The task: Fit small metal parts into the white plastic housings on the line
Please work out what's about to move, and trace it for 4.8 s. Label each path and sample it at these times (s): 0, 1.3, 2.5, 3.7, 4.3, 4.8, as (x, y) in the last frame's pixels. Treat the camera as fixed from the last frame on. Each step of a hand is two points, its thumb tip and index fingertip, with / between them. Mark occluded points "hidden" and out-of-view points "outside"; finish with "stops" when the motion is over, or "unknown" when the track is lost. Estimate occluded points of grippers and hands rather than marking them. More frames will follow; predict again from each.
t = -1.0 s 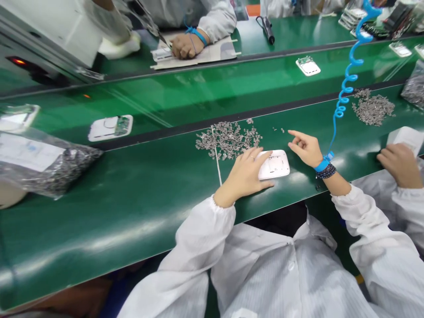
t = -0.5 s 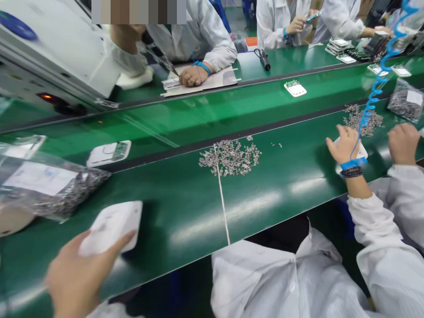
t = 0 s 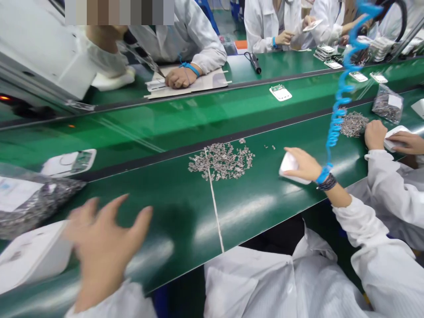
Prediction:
white plastic housing: (293, 168) (266, 170) (269, 172) (262, 174) (253, 177) (43, 273)
left hand: (152, 207)/(132, 186) (268, 155)/(269, 145) (265, 170)/(266, 155) (260, 165)/(262, 152) (247, 197)/(247, 170) (74, 269)/outside
right hand: (284, 173)/(284, 148) (274, 141)/(273, 144) (265, 165)/(263, 168) (269, 169)/(264, 169) (277, 148)/(275, 146) (263, 144)/(265, 146)

